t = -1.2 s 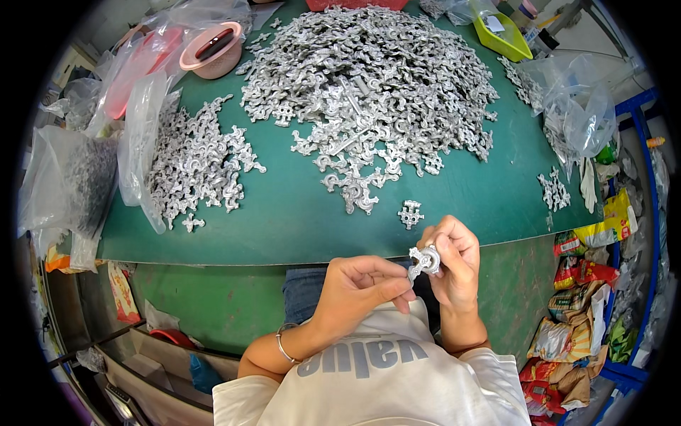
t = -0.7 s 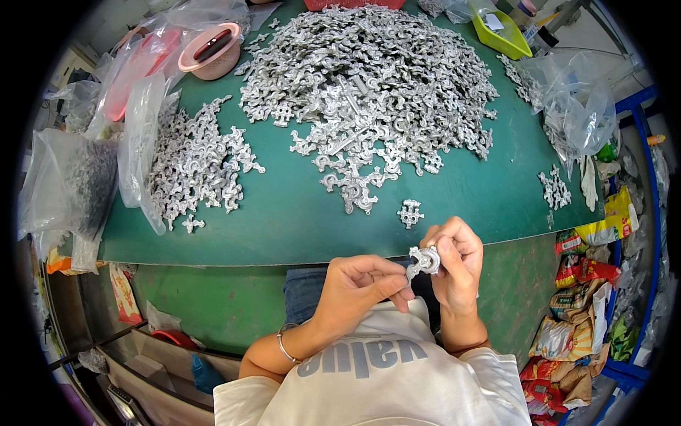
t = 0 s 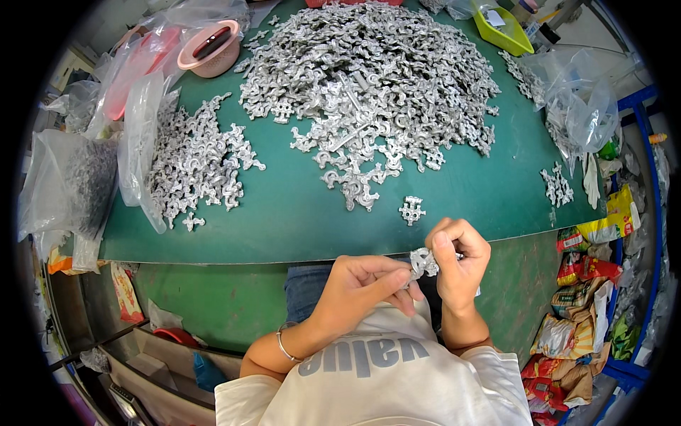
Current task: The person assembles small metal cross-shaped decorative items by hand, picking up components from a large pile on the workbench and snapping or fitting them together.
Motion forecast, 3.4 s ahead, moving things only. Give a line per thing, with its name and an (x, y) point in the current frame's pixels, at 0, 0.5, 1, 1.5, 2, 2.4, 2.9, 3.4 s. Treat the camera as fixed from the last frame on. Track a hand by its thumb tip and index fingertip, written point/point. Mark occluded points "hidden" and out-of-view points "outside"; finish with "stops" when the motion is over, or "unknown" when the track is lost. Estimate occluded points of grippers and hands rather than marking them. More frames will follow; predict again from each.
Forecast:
left hand: (403, 274)/(415, 277) (409, 286)/(418, 281) (410, 282)/(420, 284) (415, 284)/(426, 283) (421, 285)/(430, 278) (407, 274)/(416, 267) (407, 279)/(428, 287) (416, 287)/(434, 296)
right hand: (431, 236)/(436, 249) (445, 240)/(444, 253) (440, 234)/(439, 250) (434, 222)/(423, 244) (440, 221)/(417, 241) (426, 249)/(420, 245) (436, 244)/(428, 252) (438, 241)/(428, 254)

